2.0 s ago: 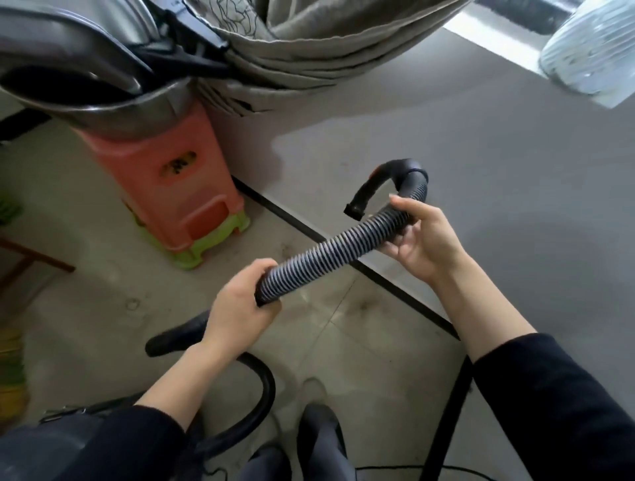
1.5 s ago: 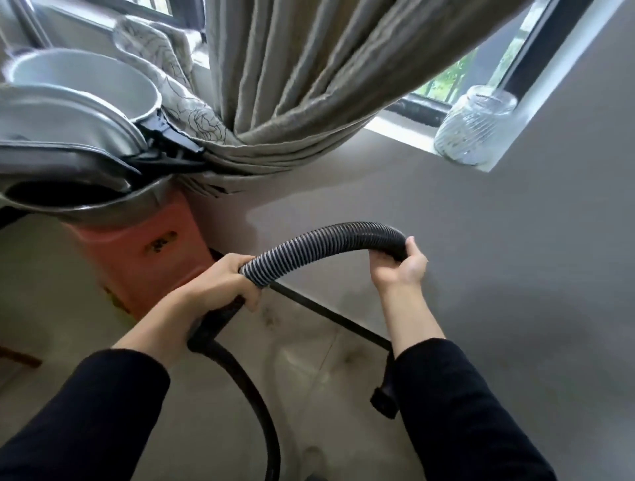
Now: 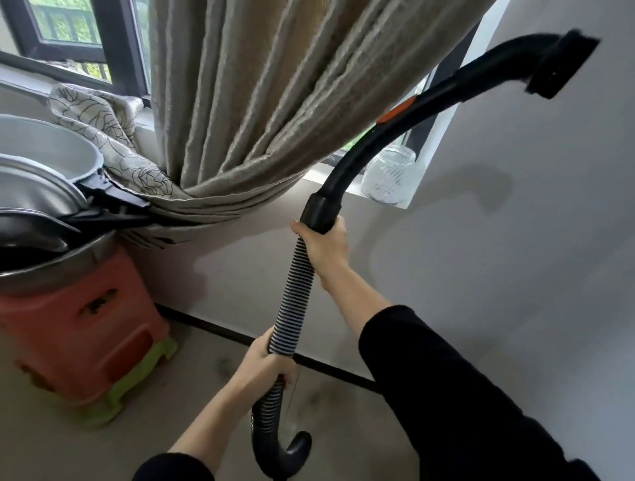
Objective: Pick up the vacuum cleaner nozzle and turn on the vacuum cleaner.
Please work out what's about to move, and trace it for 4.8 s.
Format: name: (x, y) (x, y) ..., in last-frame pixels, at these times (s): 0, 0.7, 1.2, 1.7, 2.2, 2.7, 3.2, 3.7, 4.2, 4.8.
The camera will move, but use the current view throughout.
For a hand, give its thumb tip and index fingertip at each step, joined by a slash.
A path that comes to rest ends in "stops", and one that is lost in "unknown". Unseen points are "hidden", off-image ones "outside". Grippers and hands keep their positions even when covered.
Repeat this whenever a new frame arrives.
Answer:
black and orange vacuum nozzle with ribbed hose: (422, 108) (246, 152) (206, 249) (226, 338) (205, 315) outside outside outside outside (226, 373)
left hand: (289, 374)/(286, 353) (370, 393)/(359, 382) (364, 392)/(371, 369) (258, 305)/(266, 312) (234, 318)/(235, 310) (85, 472)/outside outside outside outside (247, 363)/(246, 375)
right hand: (294, 225)/(314, 221) (315, 260)/(331, 244) (308, 297)/(316, 274) (337, 345)/(343, 333) (309, 387)/(302, 370) outside/(162, 460) outside outside outside (314, 403)/(321, 392)

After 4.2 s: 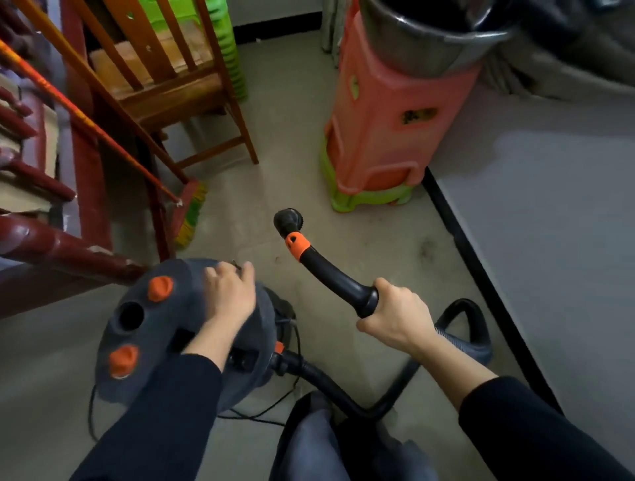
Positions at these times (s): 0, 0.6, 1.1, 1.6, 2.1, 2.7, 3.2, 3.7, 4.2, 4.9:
black and orange vacuum nozzle with ribbed hose: (311, 258) (512, 275) (600, 321) (613, 291) (621, 269) (564, 280) (589, 237) (569, 183) (512, 254) (446, 311)
left hand: (247, 263)/(232, 274) (537, 285)/(513, 290) (621, 341)/(588, 340) (634, 313)/(597, 316) (624, 305)/(602, 305) (559, 308)/(534, 306) (580, 261)/(545, 271) (575, 215)/(547, 227) (493, 275)/(481, 281) (408, 331)/(395, 332)
right hand: (359, 318)/(373, 298) (586, 395)/(608, 396) outside outside (607, 383)/(624, 393) (494, 333)/(509, 340) (467, 255)/(476, 271) (428, 305)/(432, 327) (343, 309)/(357, 342) (216, 354)/(218, 368)

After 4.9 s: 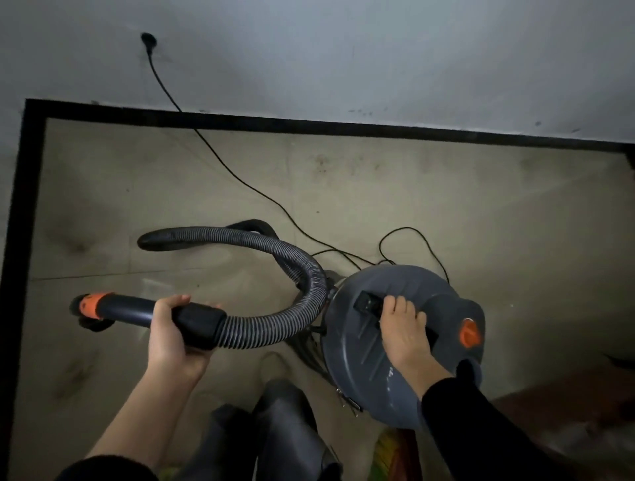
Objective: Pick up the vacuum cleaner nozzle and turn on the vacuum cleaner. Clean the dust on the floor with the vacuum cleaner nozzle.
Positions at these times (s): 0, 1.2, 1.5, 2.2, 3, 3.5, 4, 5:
black and orange vacuum nozzle with ribbed hose: (119, 308) (230, 286) (236, 283) (104, 374) (144, 358) (148, 334) (150, 331) (138, 367)
gray vacuum cleaner canister with orange knobs: (399, 342) (446, 273) (466, 255) hidden hidden hidden hidden hidden
left hand: (187, 296)/(199, 296) (265, 263)/(272, 265) (276, 265)/(281, 264) (177, 340)/(183, 339) (167, 343)/(163, 344) (149, 325)/(153, 324) (150, 324)/(154, 323) (142, 359)/(141, 362)
right hand: (391, 319)/(389, 306) (442, 253)/(439, 237) (463, 232)/(461, 218) (215, 365)/(201, 351) (194, 361)/(191, 351) (190, 330)/(190, 326) (190, 330)/(187, 324) (181, 349)/(175, 346)

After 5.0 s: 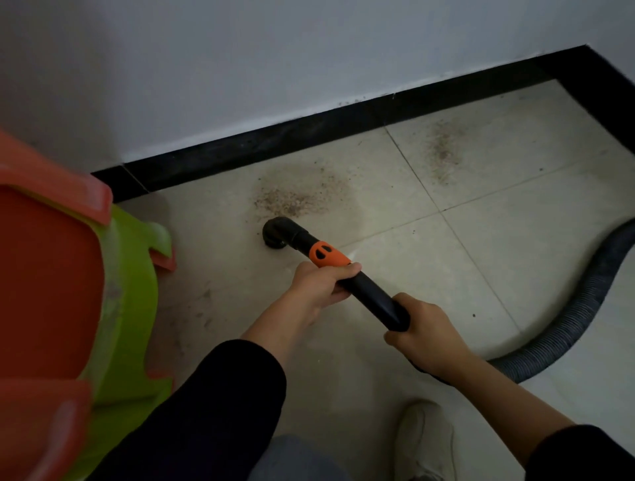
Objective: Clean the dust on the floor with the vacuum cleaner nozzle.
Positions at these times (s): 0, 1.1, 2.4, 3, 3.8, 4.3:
black and orange vacuum nozzle with ribbed hose: (341, 268) (305, 261) (259, 228) (253, 217) (284, 218) (294, 237)
left hand: (360, 268)/(347, 269) (321, 262)/(311, 258) (265, 224)/(258, 222) (261, 213)/(256, 212) (290, 215)/(285, 212) (303, 239)/(298, 234)
right hand: (389, 331)/(390, 317) (357, 304)/(355, 283) (302, 256)/(301, 237) (296, 247)/(294, 225) (324, 252)/(323, 232) (341, 273)/(337, 254)

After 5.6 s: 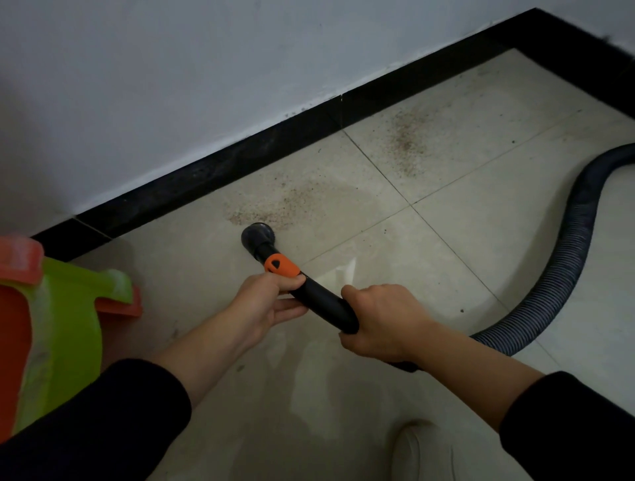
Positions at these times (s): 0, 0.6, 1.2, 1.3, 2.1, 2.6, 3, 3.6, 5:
black and orange vacuum nozzle with ribbed hose: (295, 280) (330, 286) (340, 272) (337, 269) (287, 265) (266, 261) (252, 250) (238, 236) (269, 245)
left hand: (305, 282)/(303, 278) (341, 291)/(339, 285) (351, 274)/(347, 269) (348, 272)/(344, 267) (296, 266)/(294, 261) (274, 261)/(271, 255) (260, 251)/(258, 244) (245, 233)/(233, 223) (274, 246)/(271, 235)
right hand: (339, 324)/(350, 306) (358, 345)/(378, 328) (364, 323)/(381, 313) (362, 321)/(379, 311) (313, 310)/(331, 297) (295, 302)/(311, 288) (281, 286)/(297, 271) (266, 266)/(282, 253) (293, 280)/(311, 270)

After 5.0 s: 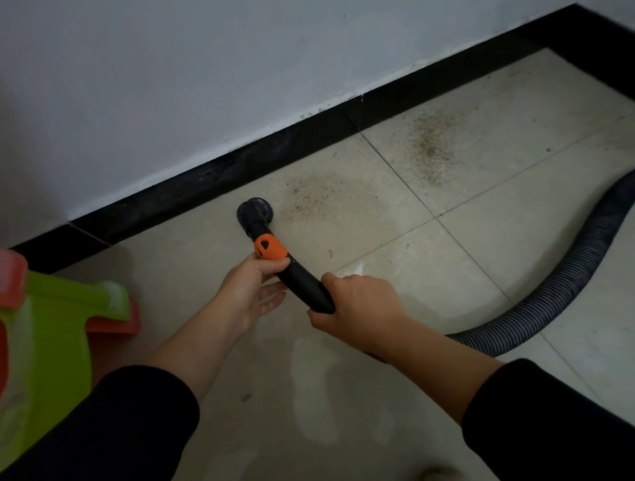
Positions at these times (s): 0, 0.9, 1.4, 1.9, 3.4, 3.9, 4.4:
black and orange vacuum nozzle with ribbed hose: (282, 263) (319, 268) (341, 270) (368, 274) (439, 294) (444, 329) (394, 294)
left hand: (287, 264)/(285, 250) (325, 268)/(323, 256) (347, 270)/(345, 259) (372, 274)/(371, 263) (449, 296)/(445, 280) (454, 330)/(445, 313) (405, 295)/(399, 280)
right hand: (309, 305)/(329, 293) (346, 316)/(362, 303) (367, 320)/(384, 309) (390, 326)/(411, 318) (458, 355)/(486, 357) (466, 397)/(495, 396) (413, 354)/(438, 349)

